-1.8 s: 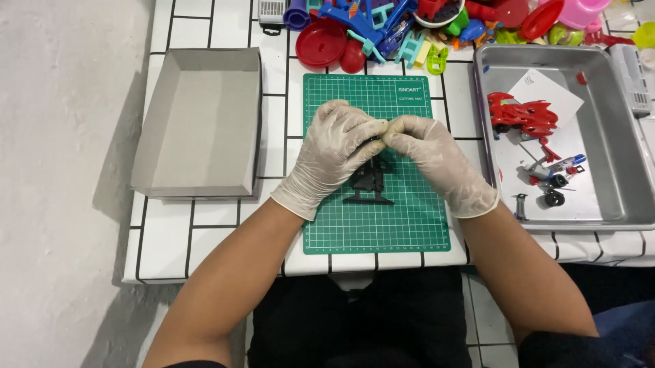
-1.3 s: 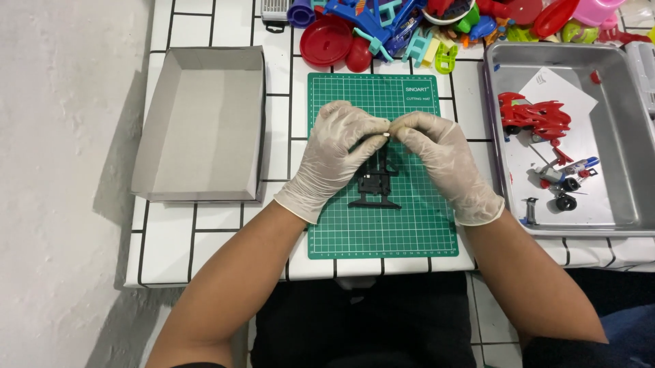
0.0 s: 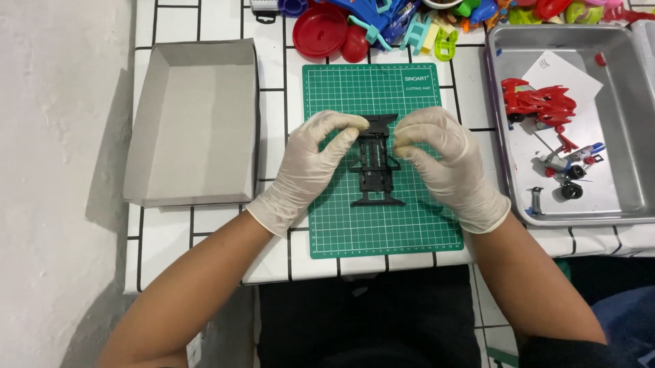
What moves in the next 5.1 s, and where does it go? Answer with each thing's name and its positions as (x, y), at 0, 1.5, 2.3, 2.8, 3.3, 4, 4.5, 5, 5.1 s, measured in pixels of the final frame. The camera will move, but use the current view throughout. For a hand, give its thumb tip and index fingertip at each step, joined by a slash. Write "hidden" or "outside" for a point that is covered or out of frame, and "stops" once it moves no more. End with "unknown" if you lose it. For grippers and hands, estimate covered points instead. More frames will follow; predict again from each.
small metal contact clip: (394, 149) (375, 170) (374, 178) stops
left hand: (360, 128)/(366, 122) (387, 199)/(376, 116) (382, 196)/(377, 116) (382, 193)/(376, 117) (382, 194)/(377, 116) (348, 129)/(343, 94) (344, 130)/(342, 123) stops
right hand: (392, 147)/(394, 143) (376, 161)/(382, 163) (395, 156)/(382, 157) (383, 170)/(380, 159) (395, 159)/(376, 144) (432, 122)/(419, 91) (420, 125)/(407, 105) (418, 126)/(406, 115) (420, 127)/(406, 116)

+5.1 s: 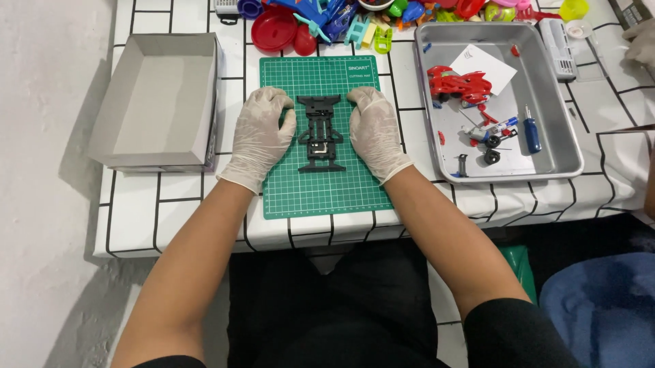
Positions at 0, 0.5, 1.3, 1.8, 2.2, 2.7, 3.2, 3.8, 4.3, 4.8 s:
small silver motor with blue end: (478, 134) (478, 134) (477, 133) (422, 129) (359, 114) (330, 119) (317, 123) (305, 121) (316, 134) (314, 138)
left hand: (291, 111)/(291, 108) (291, 105)/(290, 95) (286, 100)/(287, 97) (292, 109)/(291, 97) (311, 123)/(307, 96) (325, 139)/(320, 100) (318, 131)/(312, 113) (309, 128)/(305, 113) (314, 164)/(315, 108) (316, 165)/(313, 124)
right hand: (359, 107)/(347, 97) (394, 105)/(393, 113) (474, 137)/(472, 130) (427, 135)/(415, 118) (364, 116)/(351, 100) (338, 123)/(336, 110) (318, 140)/(325, 104) (308, 128)/(307, 111) (319, 143)/(310, 124) (316, 146)/(307, 130)

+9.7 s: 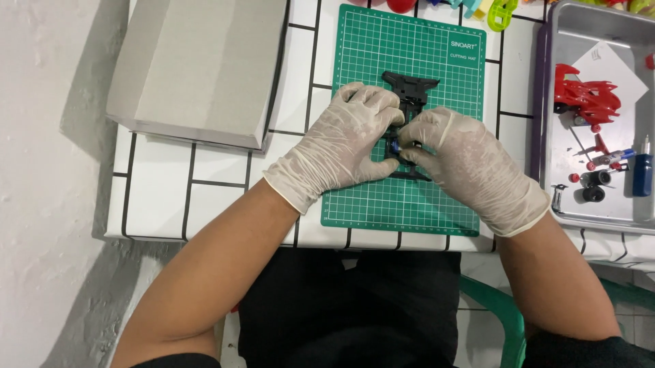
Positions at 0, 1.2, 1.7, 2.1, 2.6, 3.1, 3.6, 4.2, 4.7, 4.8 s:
left hand: (395, 165)/(393, 125) (397, 168)/(398, 123) (402, 163)/(407, 123) (405, 154)/(410, 146) (408, 159)/(413, 145) (401, 115)/(409, 90) (400, 126)/(404, 100) (401, 125)/(407, 98) stops
right hand: (407, 151)/(397, 143) (409, 152)/(410, 145) (446, 131)/(439, 115) (455, 130)/(434, 120) (458, 127)/(448, 101) (430, 132)/(420, 107) (426, 133)/(420, 101) (424, 136)/(418, 101) (431, 133)/(429, 101) (432, 132)/(431, 103)

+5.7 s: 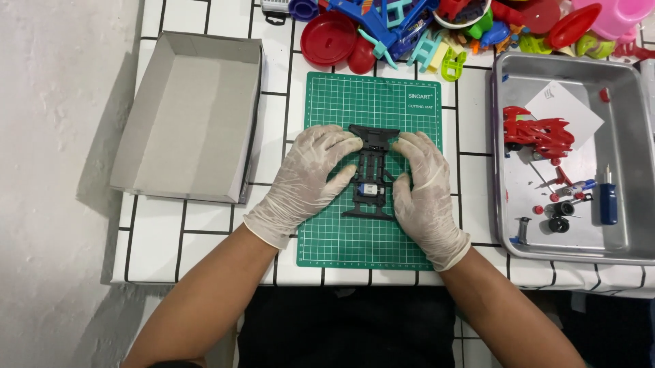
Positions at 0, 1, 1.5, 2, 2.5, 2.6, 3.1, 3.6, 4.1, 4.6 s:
left hand: (357, 166)/(363, 144) (358, 180)/(370, 176) (358, 179)/(370, 178) (359, 180)/(368, 179) (360, 178)/(369, 176) (352, 172)/(369, 166) (353, 165)/(340, 143) (321, 150)/(303, 183) (322, 147)/(314, 157) (348, 175)/(336, 109)
right hand: (406, 174)/(393, 143) (404, 181)/(378, 178) (402, 181)/(376, 179) (406, 172)/(388, 162) (408, 164)/(405, 157) (410, 162)/(408, 165) (421, 163)/(421, 187) (443, 168)/(441, 195) (579, 164)/(609, 135) (539, 156)/(580, 129)

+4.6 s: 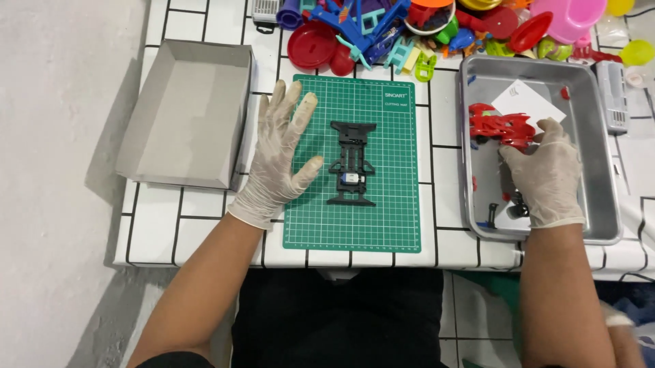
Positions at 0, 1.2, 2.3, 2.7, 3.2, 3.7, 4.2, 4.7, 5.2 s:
blue and white AA battery: hidden (371, 97) (350, 135) (349, 156) (348, 154) (350, 156) (348, 155) stops
left hand: (322, 158)/(310, 100) (336, 111)/(341, 89) (334, 117)/(341, 106) (343, 136)/(350, 118) (342, 134)/(350, 123) (343, 139)/(348, 123) (345, 147)/(349, 124) (343, 146)/(348, 124) (342, 142)/(347, 123)
right hand: (504, 147)/(540, 123) (367, 109)/(364, 94) (359, 147)/(352, 129) (354, 166)/(344, 151) (355, 166)/(346, 150) (354, 165)/(346, 154) (352, 164)/(344, 150) (350, 163)/(344, 153) (368, 153)/(339, 143)

